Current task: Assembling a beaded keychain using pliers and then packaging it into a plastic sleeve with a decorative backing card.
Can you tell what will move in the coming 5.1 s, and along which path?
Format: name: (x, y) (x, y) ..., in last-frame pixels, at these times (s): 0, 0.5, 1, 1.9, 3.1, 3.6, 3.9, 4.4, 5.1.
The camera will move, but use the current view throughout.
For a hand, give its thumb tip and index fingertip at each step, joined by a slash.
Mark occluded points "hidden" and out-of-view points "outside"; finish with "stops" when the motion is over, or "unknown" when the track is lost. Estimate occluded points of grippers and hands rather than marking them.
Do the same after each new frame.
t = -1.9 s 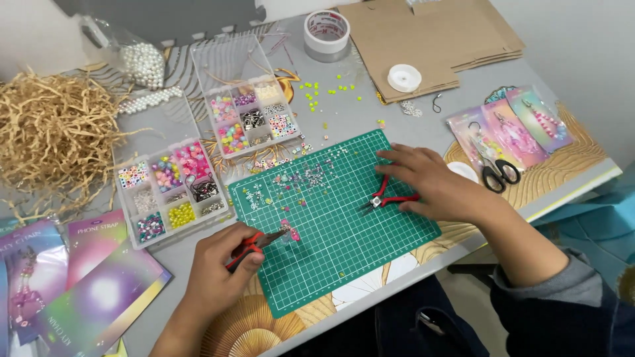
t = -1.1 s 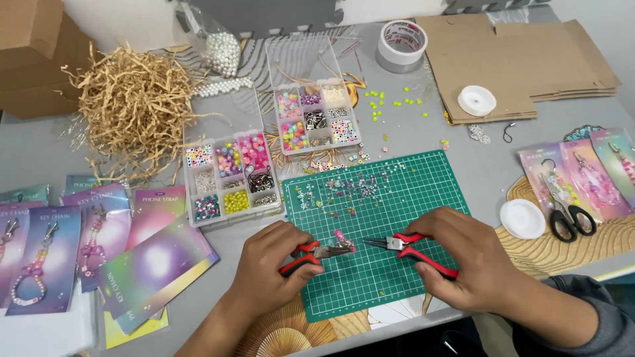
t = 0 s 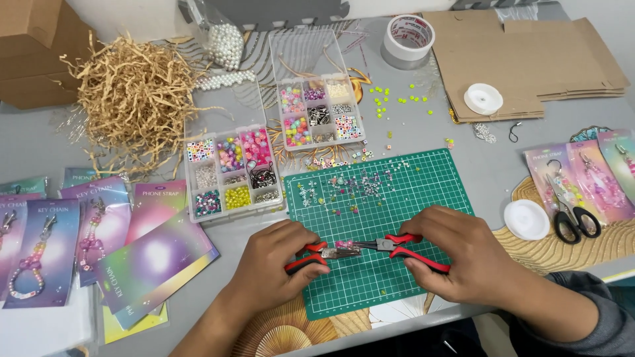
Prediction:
red-handled flat-nose pliers: (319, 255) (317, 252) (313, 251) (312, 253) (312, 240) (302, 244) (302, 243) (316, 238) (310, 230)
red-handled round-nose pliers: (398, 247) (397, 244) (388, 243) (385, 245) (385, 234) (395, 242) (401, 228) (422, 231) (369, 225)
left hand: (331, 268)/(318, 249) (326, 264)/(314, 244) (326, 260)/(299, 239) (325, 262)/(298, 240) (322, 250)/(302, 229) (310, 258)/(303, 233) (313, 255)/(306, 232) (329, 255)/(317, 234) (320, 247)/(318, 235)
right hand: (405, 258)/(401, 237) (399, 253)/(401, 230) (392, 252)/(390, 238) (386, 255)/(387, 235) (387, 245)/(389, 228) (402, 249)/(387, 248) (408, 233)/(398, 231) (419, 251)/(418, 225) (359, 244)/(360, 229)

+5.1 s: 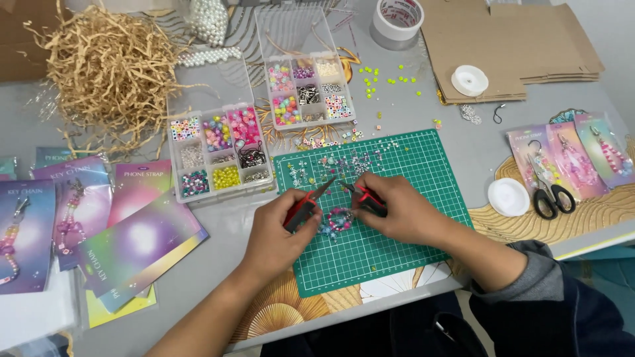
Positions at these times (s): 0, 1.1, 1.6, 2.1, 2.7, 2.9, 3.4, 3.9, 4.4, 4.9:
red-handled flat-nose pliers: (308, 202) (299, 200) (303, 209) (311, 213) (291, 256) (264, 277) (285, 276) (285, 259) (335, 249) (354, 257)
red-handled round-nose pliers: (365, 197) (350, 191) (354, 191) (348, 185) (389, 231) (366, 235) (349, 239) (367, 231) (390, 236) (426, 217)
pink and blue beaded keychain: (337, 221) (325, 234) (326, 229) (323, 248) (323, 248) (323, 248) (322, 247) (322, 243) (361, 251) (400, 251)
left hand: (318, 219)/(316, 207) (321, 216)/(314, 208) (328, 221)/(320, 204) (330, 217)/(319, 210) (297, 266)/(275, 256) (270, 287)/(254, 276) (292, 285)/(274, 276) (308, 271)/(299, 261) (362, 248)/(342, 240) (362, 251)/(355, 247)
right hand: (356, 215)/(357, 201) (328, 220)/(334, 206) (329, 211)/(335, 199) (325, 213)/(335, 198) (387, 242)/(383, 220) (366, 244)/(361, 225) (358, 240)/(347, 227) (363, 237)/(359, 222) (381, 257)/(374, 241) (393, 239)/(407, 231)

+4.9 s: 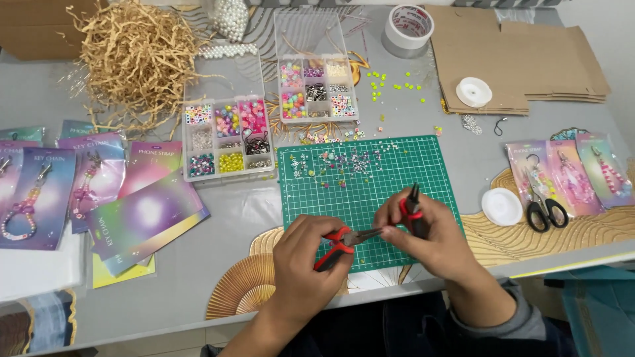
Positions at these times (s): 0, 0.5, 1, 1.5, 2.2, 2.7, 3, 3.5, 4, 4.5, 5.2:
red-handled flat-nose pliers: (342, 243) (347, 242) (331, 242) (310, 236) (323, 236) (310, 252) (324, 256) (320, 257) (319, 257) (315, 254) (327, 265)
red-handled round-nose pliers: (414, 212) (387, 219) (383, 234) (408, 232) (378, 249) (407, 242) (406, 245) (405, 247) (399, 248) (391, 245) (400, 256)
pink and blue beaded keychain: (382, 234) (374, 237) (349, 245) (336, 238) (343, 236) (366, 240) (365, 241) (363, 243) (358, 249) stops
left hand: (351, 238)/(344, 233) (353, 247)/(346, 231) (343, 246)/(340, 237) (333, 233)/(327, 233) (339, 231)/(333, 229) (316, 265)/(304, 244) (329, 269)/(320, 248) (324, 268)/(314, 250) (332, 270)/(310, 254) (328, 263)/(304, 265) (345, 276)/(304, 267)
right hand: (382, 230)/(395, 224) (366, 236)/(376, 227) (351, 239)/(368, 238) (394, 262)/(391, 227) (381, 264)/(373, 230) (412, 248)/(397, 228) (411, 248)/(397, 230) (409, 248)/(397, 231) (400, 255)/(394, 231) (396, 233)/(395, 231) (404, 255)/(394, 238)

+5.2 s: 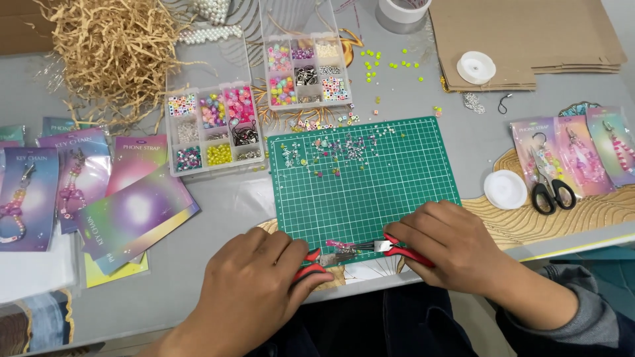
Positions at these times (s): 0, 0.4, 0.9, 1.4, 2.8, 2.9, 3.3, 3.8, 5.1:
red-handled round-nose pliers: (394, 248) (397, 255) (401, 252) (401, 254) (404, 257) (403, 258) (402, 256) (399, 257) (405, 260)
left hand: (336, 272)/(293, 264) (338, 280)/(294, 270) (328, 281)/(311, 259) (328, 280)/(313, 262) (330, 270)/(305, 248) stops
right hand: (398, 248)/(388, 230) (408, 261)/(385, 243) (405, 247)/(393, 238) (404, 251)/(397, 234) (426, 275)/(395, 247) (426, 274)/(393, 248) (425, 271)/(393, 246) (419, 266)/(389, 250) (422, 274)/(392, 267)

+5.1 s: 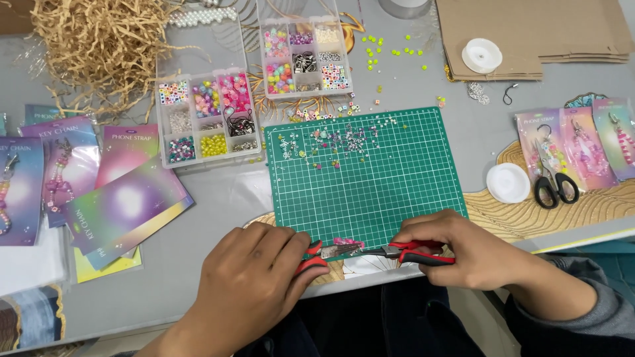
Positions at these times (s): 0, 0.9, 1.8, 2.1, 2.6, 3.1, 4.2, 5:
red-handled flat-nose pliers: (316, 254) (317, 251) (320, 251) (322, 251) (321, 250) (322, 251) (323, 249) (329, 242)
pink and blue beaded keychain: (347, 245) (348, 239) (351, 238) (352, 239) (351, 237) (353, 238) (354, 237) (358, 230)
left hand: (330, 262)/(302, 244) (329, 258)/(302, 242) (335, 259)/(304, 239) (337, 261)/(304, 238) (334, 260)/(304, 238) (335, 261)/(304, 238) (337, 260)/(306, 236) (344, 250)/(311, 229)
right hand: (424, 267)/(392, 260) (420, 264)/(391, 242) (418, 270)/(387, 257) (415, 271)/(392, 264) (423, 275)/(394, 260) (426, 278)/(395, 271) (441, 281)/(400, 279) (444, 276)/(404, 277)

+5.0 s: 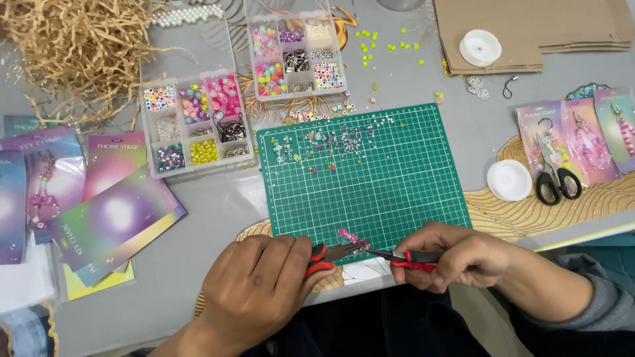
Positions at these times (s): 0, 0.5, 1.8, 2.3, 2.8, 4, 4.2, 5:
red-handled flat-nose pliers: (321, 257) (322, 243) (321, 184) (308, 207) (321, 230) (217, 214) stops
red-handled round-nose pliers: (411, 260) (408, 249) (434, 162) stops
pink and blue beaded keychain: (352, 240) (352, 230) (364, 188) (354, 197) (369, 207) (353, 198) (349, 207) (370, 228)
left hand: (337, 266)/(302, 243) (340, 255)/(306, 232) (333, 191)/(324, 187) (294, 193)/(297, 210) (306, 233)/(323, 235) (313, 232)/(309, 217) (350, 228)/(343, 216) (369, 199)/(370, 173)
right hand: (442, 283)/(401, 284) (435, 279)/(395, 268) (367, 201)/(360, 159) (351, 200)/(343, 190) (363, 203)/(350, 204) (365, 191)/(360, 176) (361, 201)/(359, 185) (368, 202)/(348, 193)

